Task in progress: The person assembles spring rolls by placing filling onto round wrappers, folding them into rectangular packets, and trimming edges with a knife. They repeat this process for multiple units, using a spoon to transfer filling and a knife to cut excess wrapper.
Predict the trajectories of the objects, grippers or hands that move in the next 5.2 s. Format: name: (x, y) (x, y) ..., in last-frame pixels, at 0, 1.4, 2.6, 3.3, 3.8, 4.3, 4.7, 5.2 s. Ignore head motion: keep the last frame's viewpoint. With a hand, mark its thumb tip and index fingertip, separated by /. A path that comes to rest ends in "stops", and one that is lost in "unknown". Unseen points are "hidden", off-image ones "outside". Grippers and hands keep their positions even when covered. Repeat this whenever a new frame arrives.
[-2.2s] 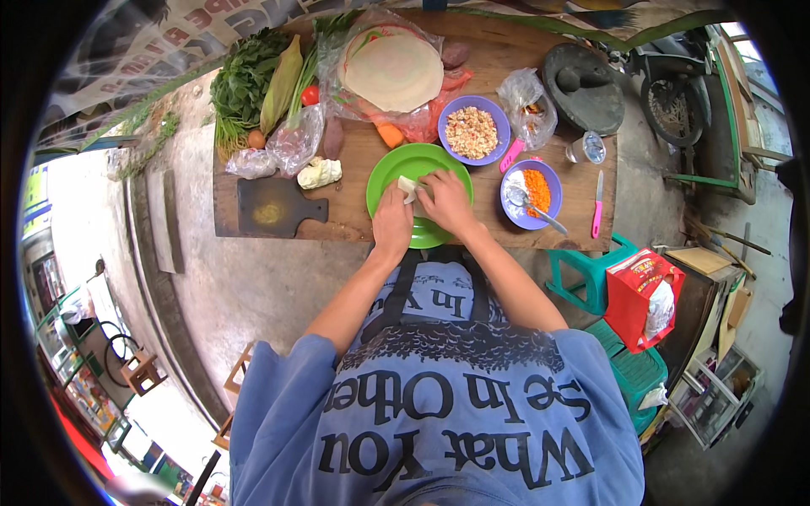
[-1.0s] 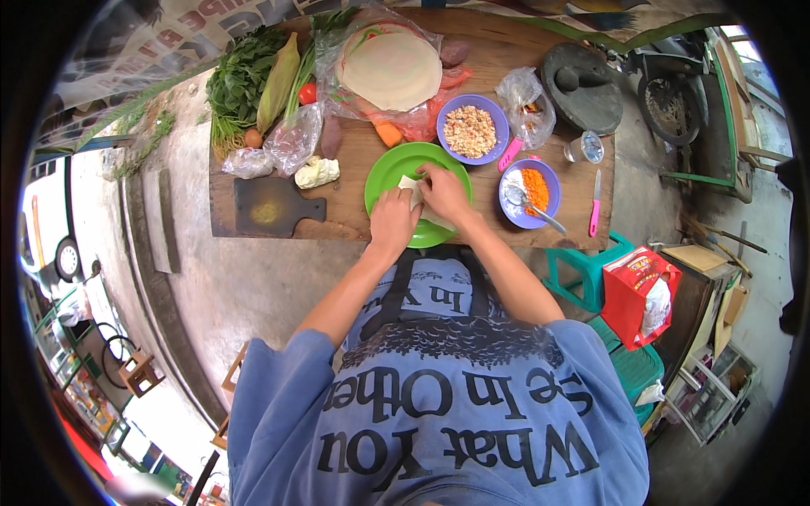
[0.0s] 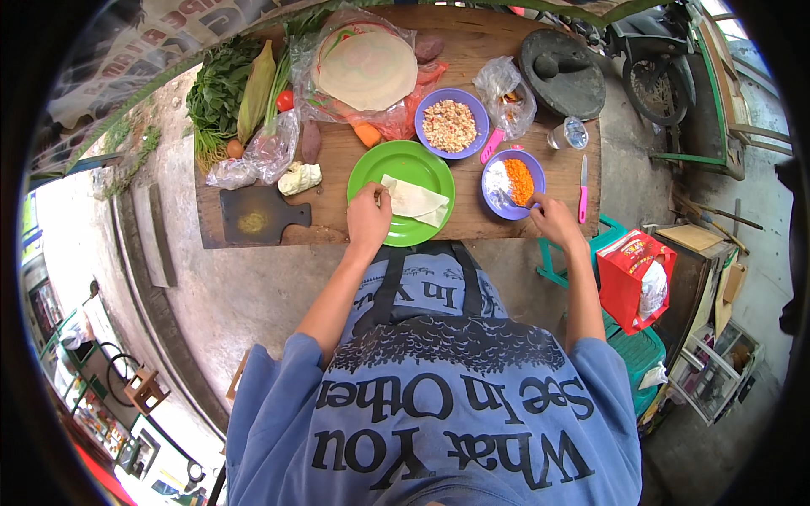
metal spoon: (516, 204) (415, 198) (414, 211) (416, 195) (419, 201) (426, 196) (448, 179) (529, 185)
left hand: (384, 191)/(381, 190) (371, 187)/(371, 185) (375, 188)/(375, 185) (375, 187)/(375, 186) (378, 187)/(377, 186) (381, 189)/(380, 189) (405, 205)/(399, 194) (396, 209)/(401, 186)
right hand: (534, 209)/(531, 205) (429, 207)/(428, 201) (428, 220)/(427, 215) (426, 209)/(425, 203) (429, 211)/(429, 208) (438, 208)/(436, 202) (460, 194)/(456, 182) (534, 204)/(534, 189)

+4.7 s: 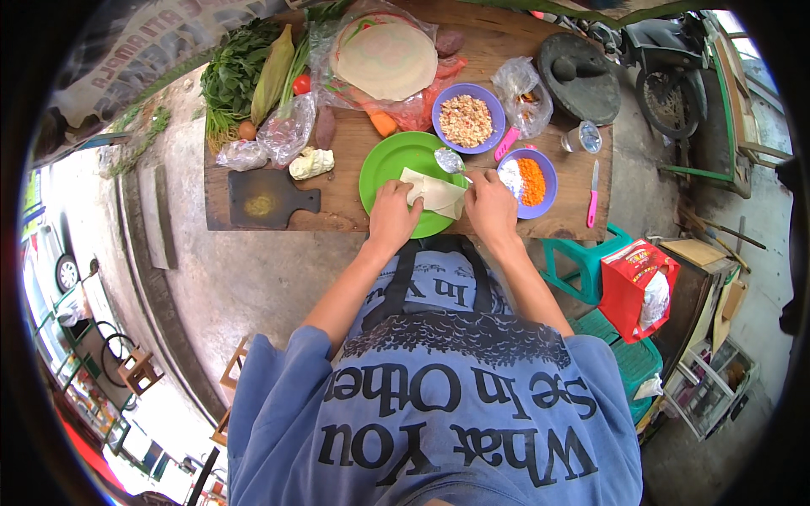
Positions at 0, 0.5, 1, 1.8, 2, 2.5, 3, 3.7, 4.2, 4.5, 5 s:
metal spoon: (462, 173) (542, 185) (542, 194) (532, 201) (529, 187) (502, 167) (453, 154) (479, 119) (482, 99) (465, 95) (441, 118)
pink-handled knife: (592, 195) (592, 195) (592, 195) (592, 195) (592, 195) (592, 195) (594, 189) (530, 136) (600, 51) hidden (649, 135)
left hand: (416, 197)/(411, 185) (407, 201)/(413, 178) (422, 216)/(419, 172) (428, 214)/(430, 175) (431, 212)/(425, 171) (477, 200)/(478, 185) (453, 166)/(463, 174) (479, 130)/(483, 136) (483, 105)/(487, 110) (465, 105)/(474, 114) (438, 131)/(448, 144)
right hand: (472, 189)/(469, 177) (546, 204)/(546, 189) (545, 213)/(547, 199) (540, 216)/(541, 206) (541, 213)/(542, 208) (498, 195)/(498, 184) (603, 189)/(612, 184) (537, 149)/(538, 138) (598, 52)/(594, 56) (713, 24)/(693, 9) (647, 136)/(641, 143)

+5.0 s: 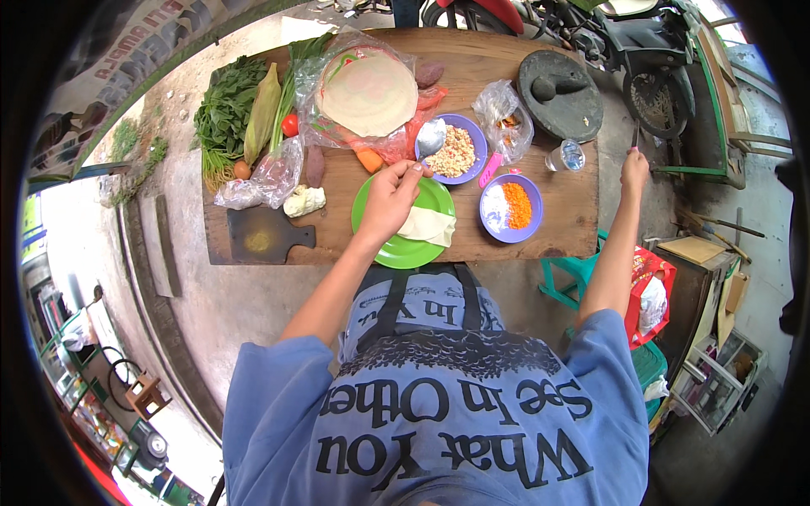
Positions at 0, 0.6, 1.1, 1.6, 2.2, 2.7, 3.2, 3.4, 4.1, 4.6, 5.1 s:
metal spoon: (421, 156) (416, 175) (415, 178) (415, 181) (421, 182) (417, 180) (415, 179) (415, 179) (421, 199) (421, 206) (406, 202)
pink-handled knife: (634, 144) (629, 125) (629, 130) (614, 133) (579, 123) (636, 120) (605, 204) (622, 212) (559, 246) (554, 251) (547, 258)
left hand: (419, 168)/(430, 180) (415, 186)/(425, 192) stops
right hand: (632, 146)/(627, 153) (624, 124)/(627, 127) (630, 133)/(635, 130) (622, 138)/(622, 135) (587, 122)/(588, 119) (632, 126)/(641, 133) (609, 205)/(610, 203) (622, 218)/(621, 213) (562, 247)/(553, 252) (552, 178)/(585, 179) (557, 151)/(588, 157)

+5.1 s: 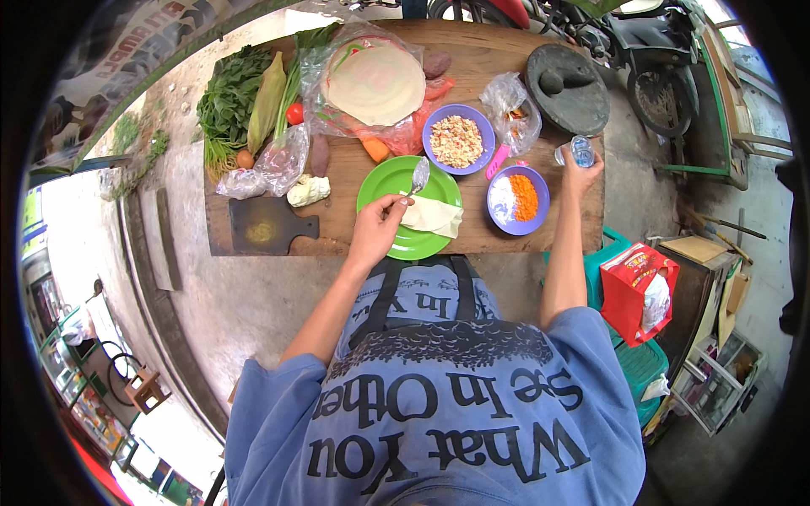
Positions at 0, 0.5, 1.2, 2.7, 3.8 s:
clear plastic water cup: (577, 153) (550, 200) (537, 210) (590, 170) (579, 150)
right hand: (563, 145)/(594, 152) (533, 203)/(563, 186) (520, 215)/(548, 196) (576, 162)/(607, 171) (564, 149)/(605, 143)

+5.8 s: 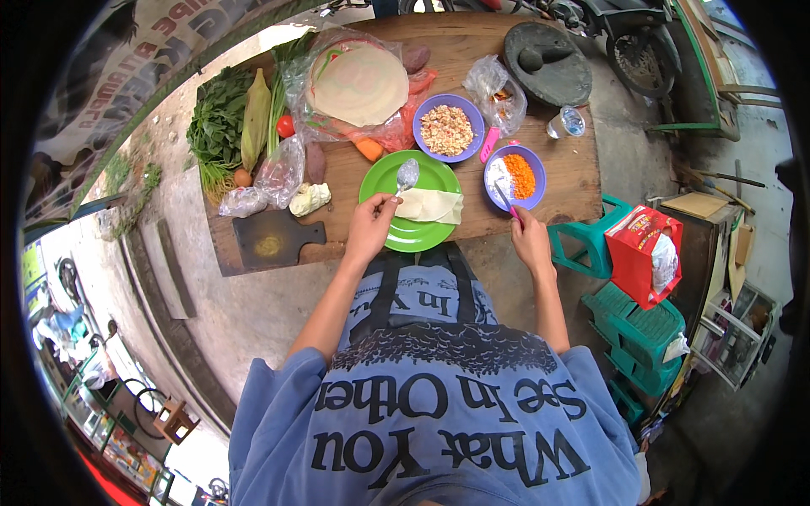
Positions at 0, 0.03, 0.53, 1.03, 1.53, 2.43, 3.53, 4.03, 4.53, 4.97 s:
pink-handled knife: (510, 207) (510, 208) (521, 206) (525, 211) (516, 208) (518, 211) (527, 207) (524, 205) (531, 205) (529, 197)
right hand: (515, 218)/(514, 207) (516, 219)/(515, 208) (523, 218)/(522, 207) (525, 222)/(525, 209) (522, 217)/(521, 205) (525, 222)/(524, 208) (531, 218)/(530, 208) (531, 215)/(530, 207) (535, 216)/(534, 205) (533, 212)/(532, 200)

